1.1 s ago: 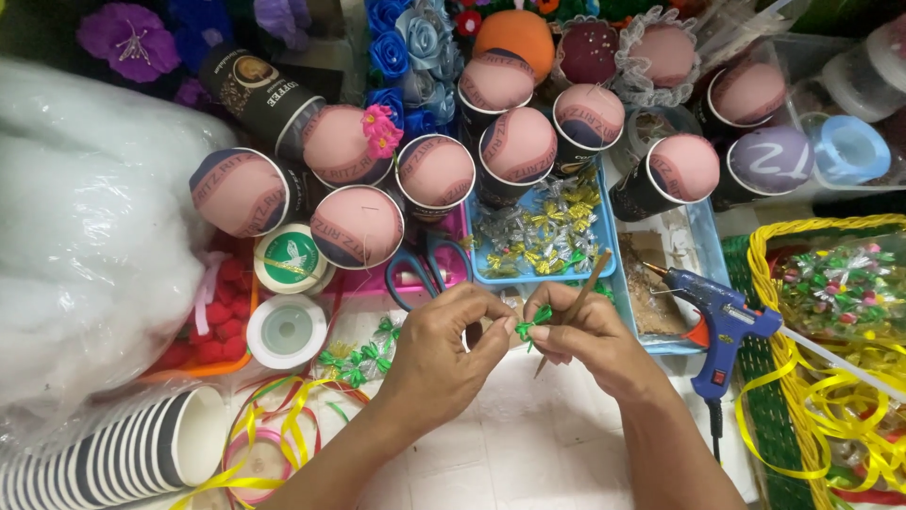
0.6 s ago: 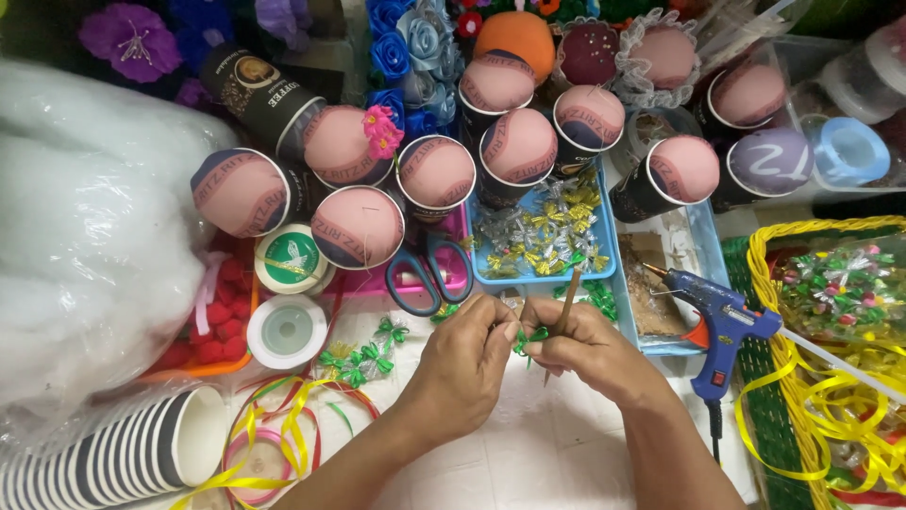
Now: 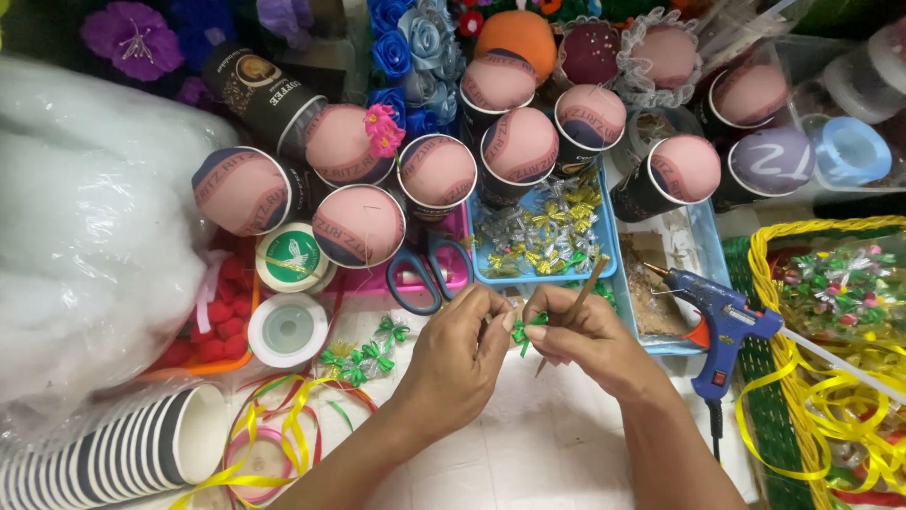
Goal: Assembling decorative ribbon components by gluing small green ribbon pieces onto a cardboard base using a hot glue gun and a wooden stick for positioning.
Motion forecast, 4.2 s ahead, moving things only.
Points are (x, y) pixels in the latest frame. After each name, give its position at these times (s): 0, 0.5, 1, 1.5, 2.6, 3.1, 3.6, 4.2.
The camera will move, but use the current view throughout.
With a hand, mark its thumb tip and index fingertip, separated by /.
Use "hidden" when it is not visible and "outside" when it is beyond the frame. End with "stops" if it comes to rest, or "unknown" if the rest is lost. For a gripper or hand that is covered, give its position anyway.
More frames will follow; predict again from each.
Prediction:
small green ribbon bow: (524, 331) (528, 331) (527, 323) (527, 317) (514, 299) (514, 305) (514, 315) (519, 410)
wooden stick: (572, 313) (575, 313) (584, 308) (579, 310) (555, 316) (571, 302) (557, 318) (561, 363)
left hand: (507, 314)/(504, 329) (520, 321)/(515, 333) (513, 311)/(514, 321) (516, 321)/(516, 323) (504, 300)/(506, 313) (496, 305)/(503, 280) (502, 313)/(507, 310) (511, 396)/(502, 411)
right hand: (528, 330)/(533, 334) (532, 330)/(532, 336) (540, 325)/(536, 329) (536, 322)/(534, 332) (520, 319)/(537, 334) (530, 310)/(524, 310) (519, 325)/(515, 333) (575, 392)/(583, 388)

